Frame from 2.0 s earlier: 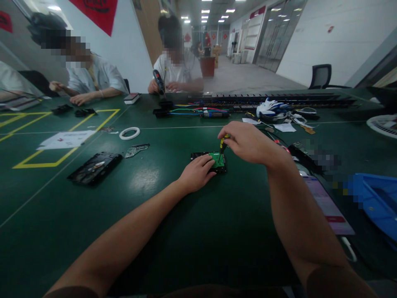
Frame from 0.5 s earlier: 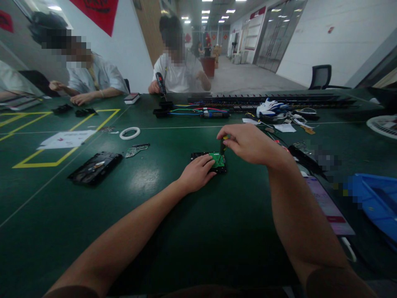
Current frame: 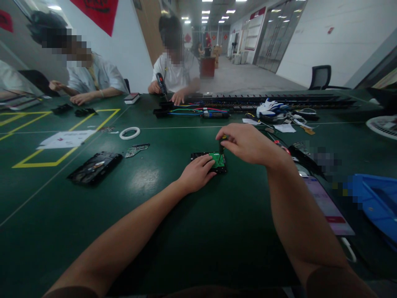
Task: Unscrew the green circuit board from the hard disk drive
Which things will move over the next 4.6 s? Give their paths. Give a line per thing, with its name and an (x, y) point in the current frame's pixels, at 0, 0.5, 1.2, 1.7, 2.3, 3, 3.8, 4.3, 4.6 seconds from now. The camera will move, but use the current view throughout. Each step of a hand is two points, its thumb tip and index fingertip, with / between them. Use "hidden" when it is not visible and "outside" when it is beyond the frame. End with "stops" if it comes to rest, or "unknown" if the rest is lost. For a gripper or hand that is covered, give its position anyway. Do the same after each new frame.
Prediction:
right hand: (225, 141)/(217, 141) (225, 140)/(218, 142) (226, 141)/(218, 141) (223, 141)/(223, 142) (221, 142)/(218, 143) (223, 143)/(216, 141) (219, 141)/(220, 144) (220, 142)/(221, 142) (217, 142)/(227, 143)

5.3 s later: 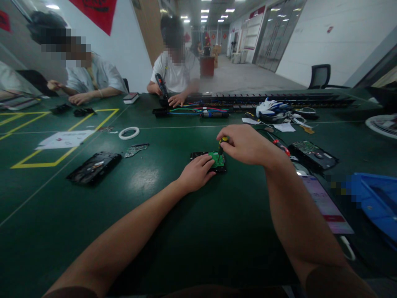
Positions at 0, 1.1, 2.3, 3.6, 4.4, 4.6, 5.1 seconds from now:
right hand: (223, 142)/(218, 142) (218, 143)/(222, 141) (218, 142)/(220, 141) (218, 143)/(222, 142) (222, 144)/(220, 140) (220, 143)/(223, 139) (216, 144)/(226, 138)

